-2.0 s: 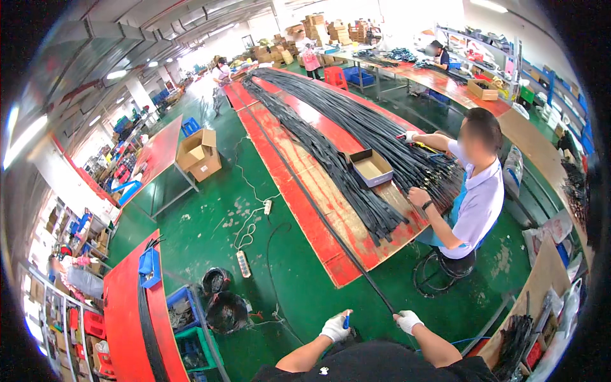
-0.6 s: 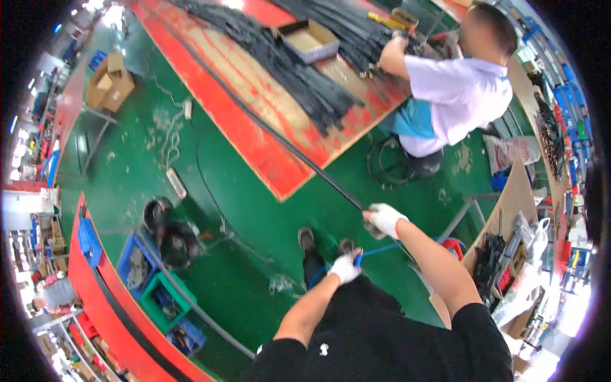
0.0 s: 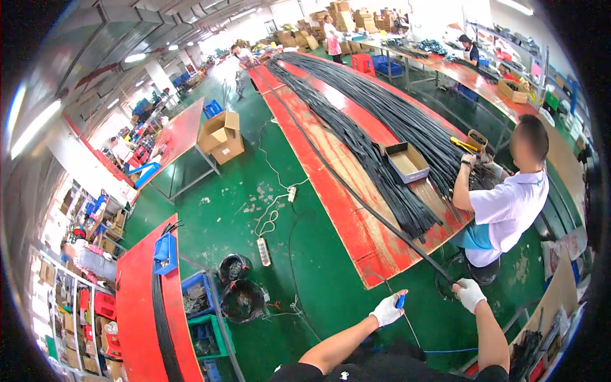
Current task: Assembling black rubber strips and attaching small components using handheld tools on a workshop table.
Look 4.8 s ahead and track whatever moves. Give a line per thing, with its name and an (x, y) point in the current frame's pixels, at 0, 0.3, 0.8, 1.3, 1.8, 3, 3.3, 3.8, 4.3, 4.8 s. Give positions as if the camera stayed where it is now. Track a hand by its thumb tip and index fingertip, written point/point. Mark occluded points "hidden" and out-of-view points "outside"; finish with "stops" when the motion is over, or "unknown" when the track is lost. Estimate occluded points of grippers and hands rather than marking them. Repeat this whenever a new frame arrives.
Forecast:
long round black sleeved cable: (329, 170) (346, 168) (396, 135) (423, 119) (426, 141) (424, 159) hidden hidden hidden hidden
blue air blow gun with hose: (400, 301) (400, 283) (413, 259) (413, 257) (412, 263) (414, 263) (414, 263) (418, 266) (416, 269) (327, 245)
long thin metal pull wire: (409, 323) (412, 313) (429, 296) (431, 290) (437, 295) (444, 288) (444, 288) (443, 291) (449, 273) (459, 314)
left hand: (401, 310)/(405, 291) (403, 291)/(404, 273) (416, 267)/(415, 250) (417, 263)/(417, 246) (414, 270)/(415, 253) (417, 270)/(419, 252) (417, 270)/(419, 253) (420, 272)/(420, 264) (420, 275)/(422, 263) (337, 248)/(323, 230)
right hand: (454, 288)/(453, 291) (470, 272)/(470, 278) (499, 204)/(498, 212) (491, 151)/(489, 155) (461, 189)/(458, 193) (453, 199)/(450, 204) (456, 200)/(456, 201) (404, 238)/(401, 236) (430, 230)/(430, 236) (439, 262)/(437, 265)

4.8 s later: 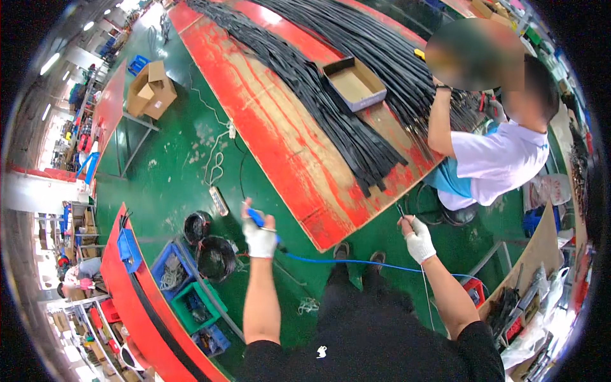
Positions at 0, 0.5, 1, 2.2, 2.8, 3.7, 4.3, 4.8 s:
blue air blow gun with hose: (256, 218) (330, 167) (328, 133) (311, 143) (302, 175) (310, 213) (319, 215) (327, 215)
long thin metal pull wire: (426, 289) (402, 229) (405, 227) (400, 222) (394, 220) (389, 248) stops
long flat black rubber sleeve: hidden hidden (292, 93) (277, 82) (251, 89) (244, 100) (247, 95) (246, 99)
left hand: (270, 217)/(248, 199) (336, 172)/(327, 164) (331, 135)/(324, 132) (318, 146)/(312, 147) (304, 174)/(298, 177) (313, 209)/(304, 208) (326, 216)/(315, 208) (335, 218)/(324, 208)
right hand: (402, 221)/(399, 224) (401, 235)/(401, 239) (403, 230)/(404, 233) (398, 225)/(398, 228) (393, 226)/(393, 231) (389, 255)/(389, 259) stops

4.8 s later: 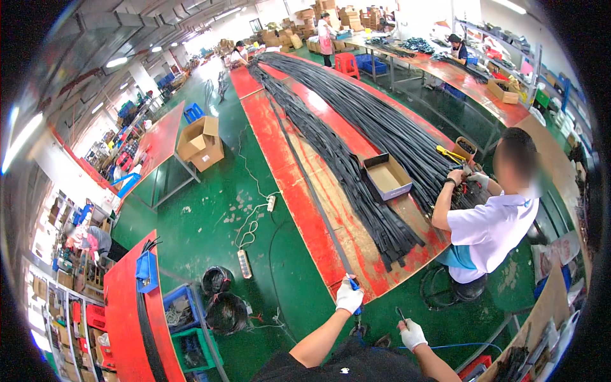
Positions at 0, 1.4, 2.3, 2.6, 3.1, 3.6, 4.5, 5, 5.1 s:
blue air blow gun with hose: (354, 285) (342, 285) (352, 261) (345, 278) (343, 280) (345, 301) (343, 297) stops
long thin metal pull wire: (402, 317) (396, 320) (414, 307) (406, 316) (390, 322) (416, 359) (403, 362) (393, 353) (392, 352)
long flat black rubber sleeve: (305, 177) (301, 173) (312, 171) (310, 179) (324, 201) (334, 218) (349, 242) (355, 247) (355, 247)
left hand: (361, 287)/(353, 278) (348, 287)/(341, 280) (358, 260)/(353, 256) (347, 268)/(344, 264) (350, 284)/(341, 272) (346, 304)/(348, 289) (344, 299)/(346, 285) (351, 301)/(354, 287) (350, 299)/(354, 286)
right hand: (400, 322)/(401, 327) (394, 326)/(395, 328) (413, 313)/(412, 318) (404, 321)/(405, 325) (390, 324)/(392, 328) (382, 327)/(383, 331) (371, 338)/(369, 336) (366, 321)/(365, 321) (365, 319)/(364, 319)

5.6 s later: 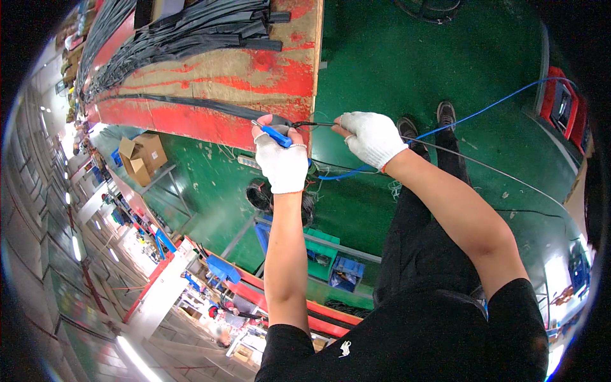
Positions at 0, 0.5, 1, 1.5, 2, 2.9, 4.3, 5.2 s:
blue air blow gun with hose: (278, 137) (299, 120) (287, 122) (305, 124) (319, 133) (349, 151) (318, 146) (341, 152)
long thin metal pull wire: (434, 146) (429, 142) (430, 158) (464, 169) (435, 160) (438, 160) (436, 159) (457, 179)
long flat black rubber sleeve: (186, 101) (199, 98) (190, 98) (202, 87) (180, 109) (215, 120) (171, 120) (117, 162)
left hand: (290, 132)/(269, 117) (306, 121)/(280, 108) (297, 123)/(273, 113) (324, 126)/(299, 112) (331, 135)/(310, 120) (360, 157)/(318, 145) (331, 154)/(288, 140) (343, 160)/(304, 147)
right hand: (336, 129)/(341, 124) (332, 124)/(338, 122) (439, 163)/(444, 168) (404, 145)/(410, 148) (450, 167)/(451, 167) (457, 168)/(460, 170) (486, 181)/(486, 183) (511, 216)/(511, 216)

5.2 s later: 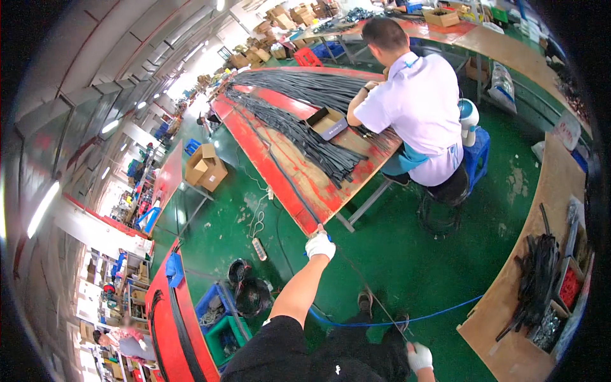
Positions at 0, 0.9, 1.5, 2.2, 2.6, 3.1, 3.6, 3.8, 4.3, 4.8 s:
blue air blow gun with hose: (329, 239) (325, 244) (331, 245) (343, 253) (334, 247) (334, 247) (317, 259) (323, 262) (319, 257) (324, 245)
long thin metal pull wire: (377, 301) (372, 304) (375, 305) (383, 308) (376, 310) (380, 311) (373, 306) (382, 310) (379, 313) (362, 260)
long flat black rubber sleeve: (270, 153) (270, 161) (274, 157) (281, 163) (279, 165) (283, 167) (283, 165) (286, 165) (280, 161) (275, 151)
left hand: (327, 241)/(318, 225) (323, 245)/(315, 230) (330, 250)/(323, 232) (339, 255)/(334, 239) (332, 249)/(326, 233) (331, 248)/(324, 234) (330, 248)/(323, 235) (337, 255)/(331, 240) (333, 246)/(328, 234) (339, 231)/(334, 222)
right hand: (409, 344)/(411, 351) (390, 333)/(393, 338) (405, 356)/(408, 359) (420, 369)/(424, 367) (411, 360)/(414, 364) (407, 347)/(407, 351) (400, 338)/(401, 343) (425, 375)/(428, 374) (420, 372)/(421, 371) (371, 275)/(373, 279)

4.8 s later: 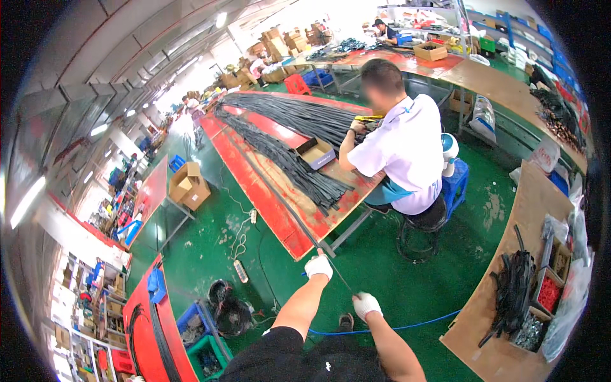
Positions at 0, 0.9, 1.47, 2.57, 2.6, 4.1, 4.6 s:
blue air blow gun with hose: (309, 271) (319, 259) (308, 271) (326, 254) (325, 256) (320, 261) (317, 267)
long thin metal pull wire: (346, 285) (346, 263) (354, 286) hidden hidden hidden hidden
long flat black rubber sleeve: (265, 181) (260, 177) (252, 179) (258, 168) (257, 170) (256, 183) (257, 177)
left hand: (323, 258)/(318, 250) (331, 248)/(327, 245) (317, 260)/(314, 253) (325, 258)/(317, 244) (325, 258)/(317, 244) (324, 257)/(318, 247) (325, 269)/(315, 250)
right hand: (354, 297)/(356, 301) (351, 272)/(355, 275) (361, 293)/(368, 294) (334, 264)/(334, 268) (334, 265)/(335, 268) (323, 252)/(323, 254) (323, 258)/(323, 260)

